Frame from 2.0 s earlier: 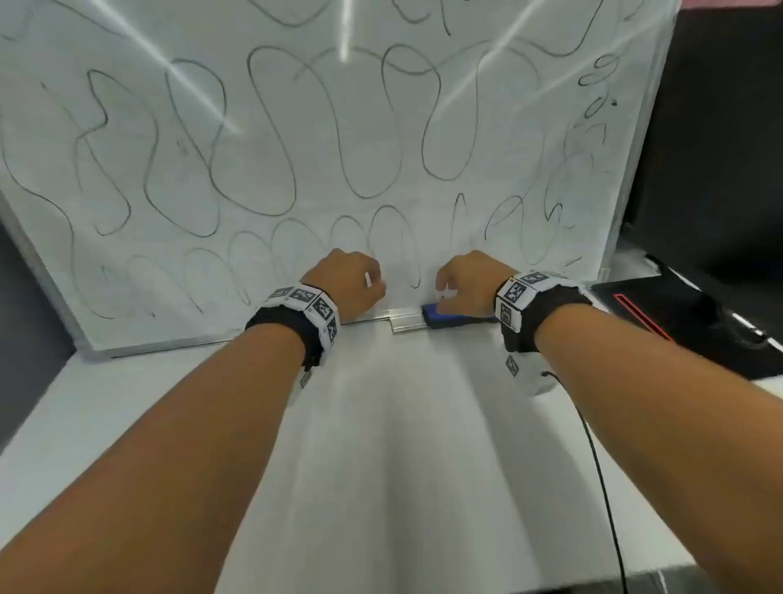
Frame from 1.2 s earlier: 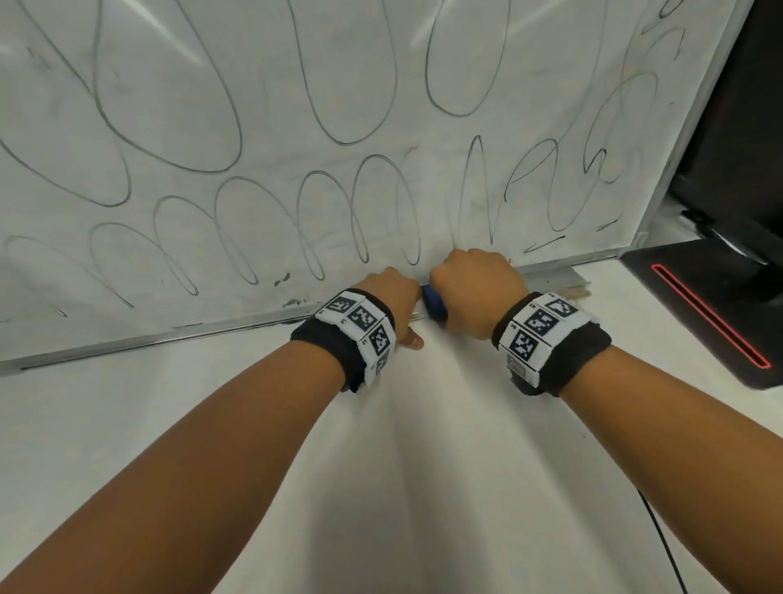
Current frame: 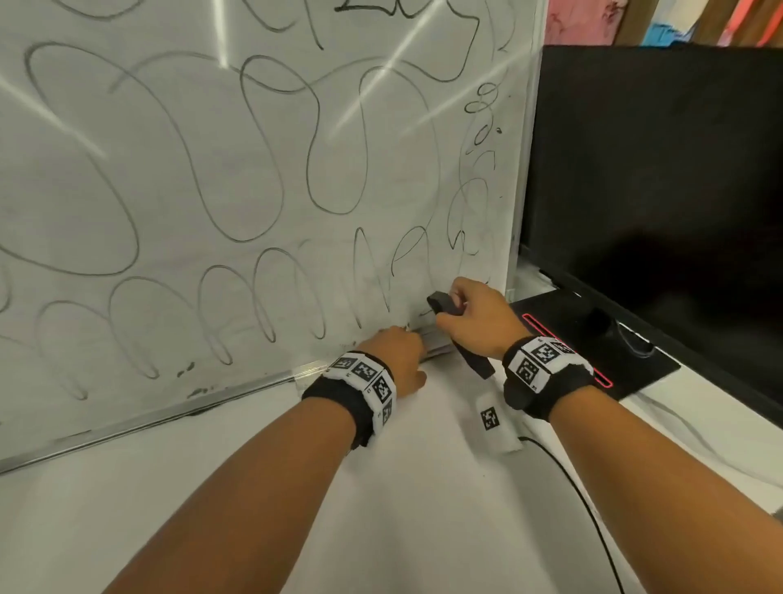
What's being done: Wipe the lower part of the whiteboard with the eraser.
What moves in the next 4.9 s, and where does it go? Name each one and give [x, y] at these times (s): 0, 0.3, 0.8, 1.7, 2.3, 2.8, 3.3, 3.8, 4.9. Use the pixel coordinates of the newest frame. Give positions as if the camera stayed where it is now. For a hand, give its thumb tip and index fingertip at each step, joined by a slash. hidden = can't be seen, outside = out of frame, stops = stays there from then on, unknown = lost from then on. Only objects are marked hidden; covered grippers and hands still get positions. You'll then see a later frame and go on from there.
blue whiteboard eraser: [461, 336] [502, 334] [461, 326] [442, 330] [422, 334] [428, 345] [481, 314] [483, 311] [456, 324]
left hand: [423, 374]/[411, 361] [445, 372]/[437, 356] [434, 383]/[416, 363] [413, 405]/[404, 355] [379, 402]/[374, 363] [378, 405]/[369, 367] [422, 389]/[418, 351] [461, 425]/[449, 352] [429, 416]/[436, 350]
right hand: [439, 320]/[458, 312] [469, 322]/[493, 310] [438, 321]/[462, 304] [443, 289]/[452, 313] [415, 297]/[437, 310] [403, 314]/[428, 313] [477, 284]/[488, 295] [481, 285]/[497, 293] [437, 304]/[461, 303]

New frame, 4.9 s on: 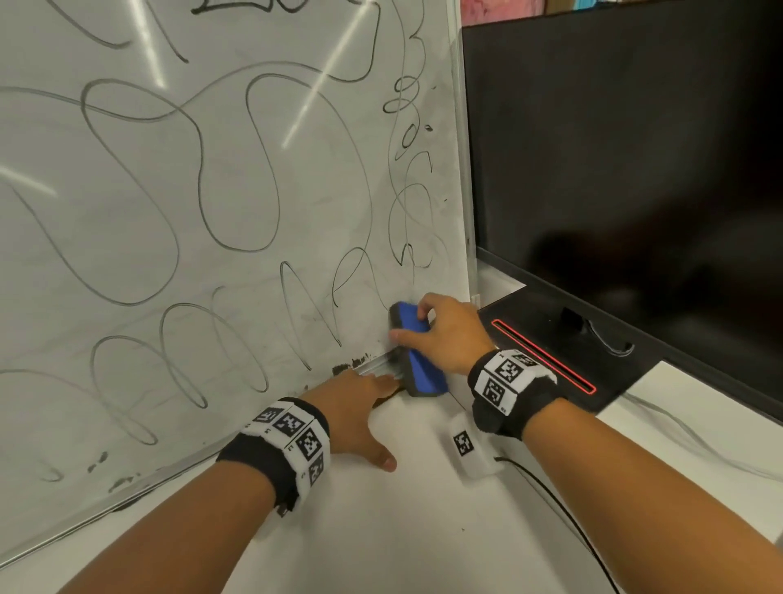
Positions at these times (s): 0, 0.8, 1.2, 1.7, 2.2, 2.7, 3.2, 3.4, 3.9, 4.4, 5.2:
blue whiteboard eraser: [417, 349] [420, 355] [384, 358] [370, 346] [370, 352] [382, 323] [354, 352] [358, 385] [347, 362] [309, 328] [310, 334]
left hand: [398, 462]/[401, 380] [346, 489]/[339, 413] [345, 486]/[338, 417] [338, 512]/[337, 413] [326, 534]/[326, 436] [324, 539]/[327, 435] [323, 541]/[326, 436] [321, 544]/[325, 439] [323, 541]/[326, 438] [319, 543]/[324, 439] [264, 561]/[250, 443]
right hand: [394, 329]/[421, 322] [394, 354]/[410, 324] [361, 358]/[379, 323] [345, 343]/[365, 309] [343, 349]/[359, 313] [354, 318]/[380, 290] [326, 349]/[342, 315] [330, 381]/[347, 350] [320, 362]/[340, 329] [288, 328]/[297, 283] [284, 334]/[296, 289]

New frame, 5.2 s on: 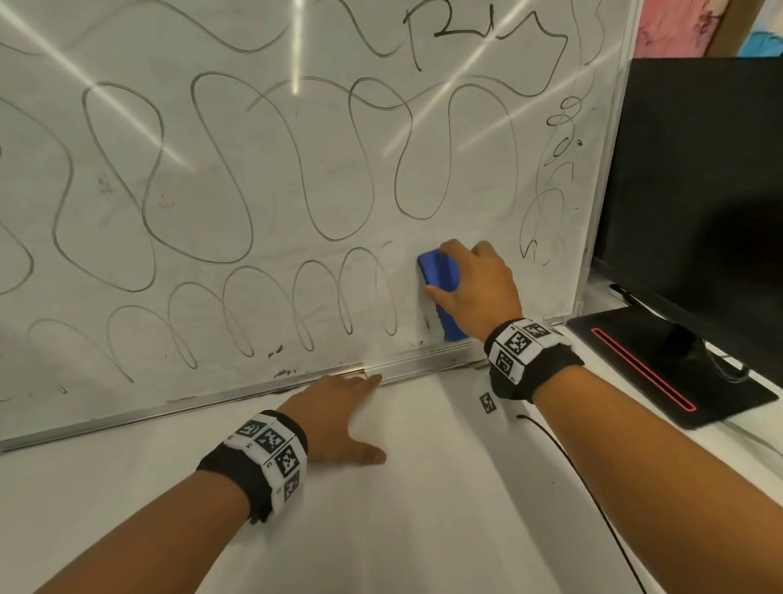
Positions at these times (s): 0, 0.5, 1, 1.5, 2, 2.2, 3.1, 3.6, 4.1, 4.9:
blue whiteboard eraser: [445, 294] [441, 323] [438, 326] [419, 318] [404, 320] [396, 281] [414, 350] [423, 331] [384, 281] [370, 287]
left hand: [386, 454]/[376, 370] [384, 455]/[372, 374] [384, 457]/[374, 374] [384, 456]/[373, 374] [361, 453]/[337, 382] [359, 455]/[333, 389] [355, 467]/[330, 390] [352, 472]/[331, 391] [340, 478]/[328, 396] [317, 486]/[314, 405]
right hand: [426, 288]/[441, 255] [443, 340]/[432, 309] [447, 345]/[418, 314] [424, 333]/[404, 297] [382, 321]/[401, 283] [370, 275]/[400, 240] [393, 348]/[409, 310] [427, 348]/[403, 315] [379, 305]/[385, 265] [352, 295]/[369, 253]

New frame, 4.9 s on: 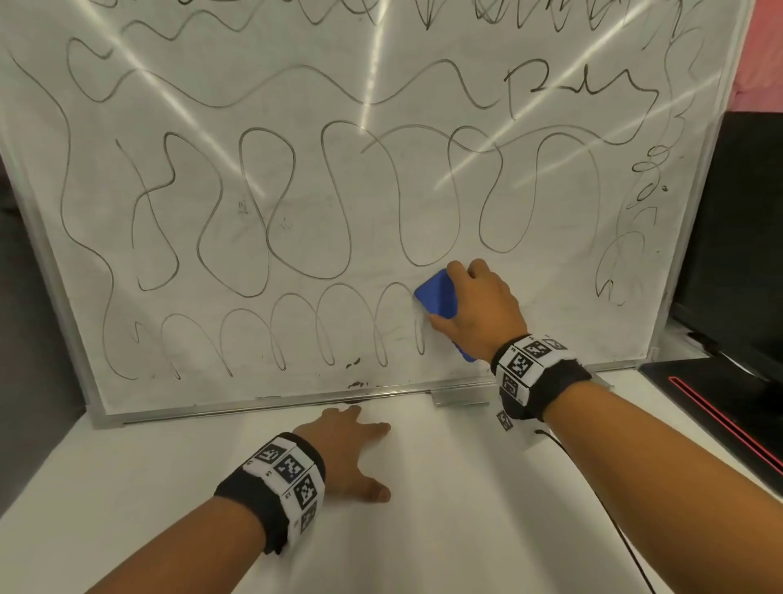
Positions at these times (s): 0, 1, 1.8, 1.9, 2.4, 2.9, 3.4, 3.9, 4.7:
blue whiteboard eraser: [449, 311] [437, 348] [398, 328] [404, 338] [404, 346] [405, 344] [359, 321] [353, 328] [367, 352]
left hand: [388, 495]/[384, 418] [386, 498]/[366, 405] [328, 443]/[316, 406] [324, 453]/[304, 423] [315, 460]/[272, 409] [316, 462]/[268, 436] [303, 464]/[269, 419] [293, 468]/[267, 417] [292, 468]/[264, 419]
right hand: [431, 317]/[449, 279] [437, 369]/[433, 329] [388, 347]/[400, 306] [397, 358]/[406, 319] [403, 366]/[399, 327] [407, 365]/[400, 327] [351, 342]/[361, 302] [341, 347]/[352, 302] [347, 357]/[363, 321]

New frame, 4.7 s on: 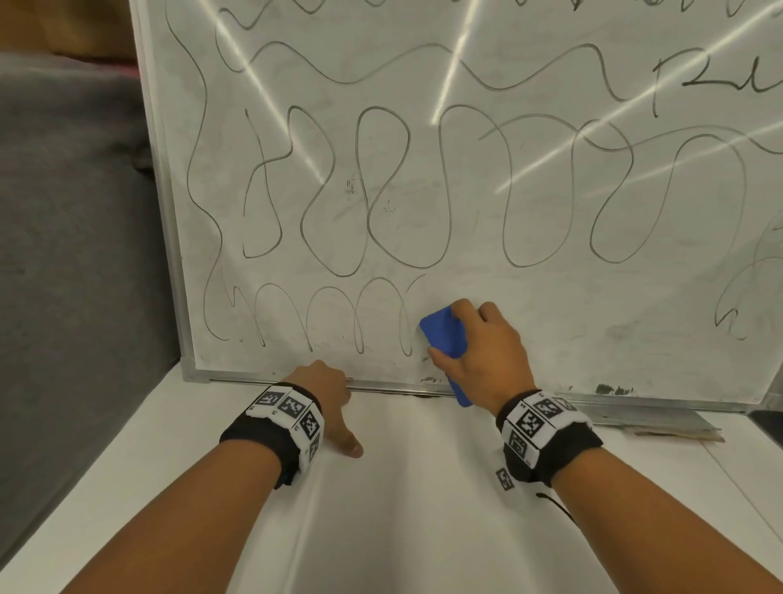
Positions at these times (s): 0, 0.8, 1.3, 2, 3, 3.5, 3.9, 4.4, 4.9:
blue whiteboard eraser: [451, 349] [424, 358] [435, 378] [405, 330] [416, 304] [387, 350] [367, 354] [370, 332] [340, 308]
left hand: [364, 453]/[336, 399] [354, 457]/[341, 395] [338, 459]/[330, 400] [338, 457]/[330, 397] [305, 453]/[306, 405] [293, 445]/[267, 399] [294, 443]/[266, 389] [294, 443]/[263, 396] [296, 447]/[263, 397]
right hand: [430, 350]/[450, 316] [402, 353]/[423, 320] [416, 380]/[425, 343] [410, 352]/[396, 313] [416, 328]/[411, 291] [404, 371]/[385, 348] [383, 376]/[368, 352] [379, 354]/[369, 325] [348, 328]/[340, 301]

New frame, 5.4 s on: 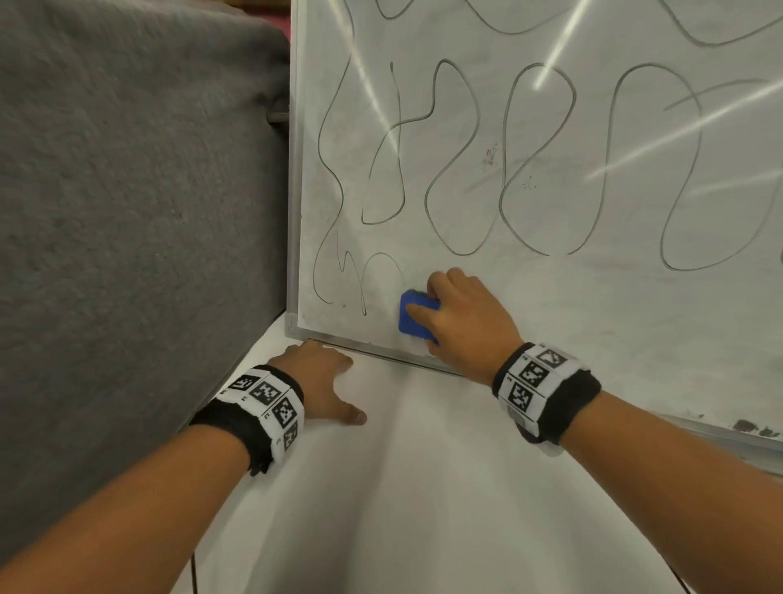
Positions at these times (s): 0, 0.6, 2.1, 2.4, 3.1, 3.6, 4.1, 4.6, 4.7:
blue whiteboard eraser: [425, 316] [434, 300] [383, 311] [371, 308] [345, 305] [323, 309] [332, 287] [338, 243] [335, 269]
left hand: [371, 420]/[348, 358] [312, 322]/[300, 290] [296, 270]/[289, 269] [296, 269]/[288, 270] [290, 259]/[295, 267] [289, 272]/[300, 278] [284, 264]/[294, 270] [287, 260]/[291, 270] [283, 251]/[292, 271]
right hand: [441, 337]/[431, 314] [451, 318]/[441, 297] [409, 326]/[394, 311] [394, 325]/[380, 305] [372, 323]/[362, 303] [327, 306]/[335, 305] [359, 306]/[351, 292] [356, 269]/[356, 251] [358, 292]/[353, 270]

